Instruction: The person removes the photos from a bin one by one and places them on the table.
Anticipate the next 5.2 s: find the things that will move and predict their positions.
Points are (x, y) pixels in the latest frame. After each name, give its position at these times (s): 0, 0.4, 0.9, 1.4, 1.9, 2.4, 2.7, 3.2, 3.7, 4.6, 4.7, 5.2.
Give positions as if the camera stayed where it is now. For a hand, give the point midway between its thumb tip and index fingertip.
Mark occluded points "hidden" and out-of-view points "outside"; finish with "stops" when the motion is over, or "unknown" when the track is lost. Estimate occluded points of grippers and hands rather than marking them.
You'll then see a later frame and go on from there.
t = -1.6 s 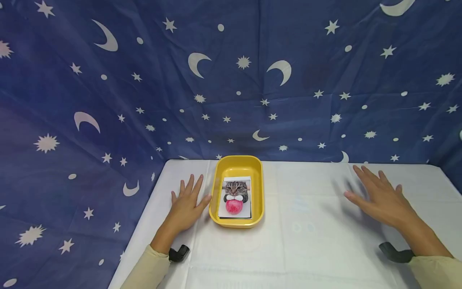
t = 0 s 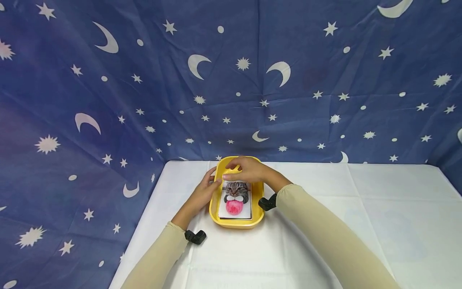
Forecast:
photo of tabby cat with pink yarn ball: (235, 198) (235, 198) (235, 198) (235, 203) (237, 204) (237, 203) (237, 203) (238, 200) (258, 179) (285, 178) (285, 179) (283, 185)
right hand: (225, 173) (224, 182) (232, 186) (233, 189) (234, 193) (230, 190) (231, 190) (236, 186) (263, 163) (291, 163) (290, 165) (288, 170)

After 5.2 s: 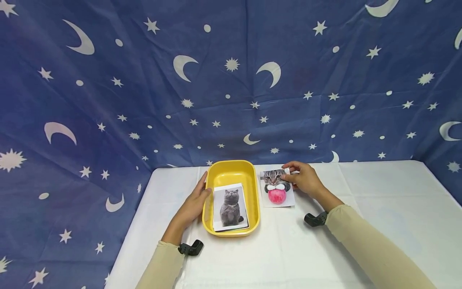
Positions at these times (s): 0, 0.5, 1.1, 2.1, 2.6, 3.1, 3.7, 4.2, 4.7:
photo of gray cat: (230, 207) (230, 207) (230, 207) (230, 207) (230, 207) (229, 207) (230, 210) (231, 210) (253, 183)
right hand: (281, 172) (280, 175) (282, 177) (243, 164) (219, 179) (223, 192) (223, 194) (225, 200) (261, 171)

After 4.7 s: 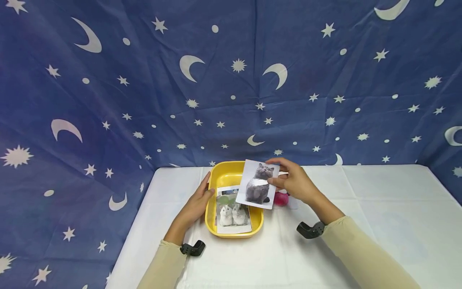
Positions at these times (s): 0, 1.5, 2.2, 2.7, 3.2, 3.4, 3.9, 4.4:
photo of gray cat: (258, 184) (313, 191) stops
right hand: (265, 172) (319, 176) (318, 177) (307, 169) (251, 164) (231, 171) (219, 195) (224, 198)

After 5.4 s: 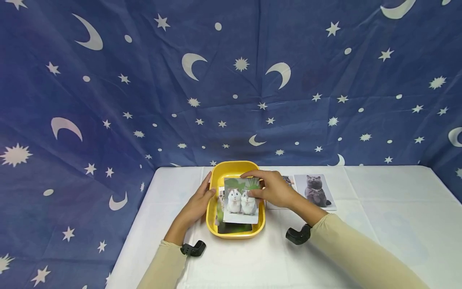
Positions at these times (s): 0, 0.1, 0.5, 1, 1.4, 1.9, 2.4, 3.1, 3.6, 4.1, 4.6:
photo of two white hamsters: (241, 201) (247, 196) (286, 188) (295, 215) (288, 232) stops
right hand: (244, 187) (252, 181) (293, 176) (302, 202) (291, 216) (294, 216) (289, 203) (228, 177) (220, 192) (223, 199) (222, 199)

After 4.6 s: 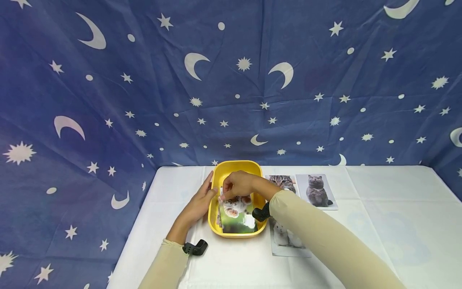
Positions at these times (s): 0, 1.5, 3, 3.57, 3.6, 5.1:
photo of tiger cub: (238, 213) (237, 213) (324, 216) (332, 236) stops
right hand: (224, 198) (231, 206) (332, 202) (338, 221) (338, 221) (309, 193)

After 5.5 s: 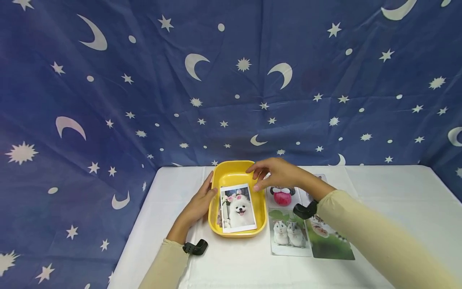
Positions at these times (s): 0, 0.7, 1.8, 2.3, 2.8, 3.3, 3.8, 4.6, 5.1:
photo of fluffy white dog: (238, 208) (237, 209) (236, 209) (237, 206) (282, 183) (336, 181) (358, 189) (350, 192) (351, 193)
right hand: (250, 182) (231, 188) (233, 195) (241, 190) (291, 170) (345, 167) (364, 174) (353, 175) (355, 173)

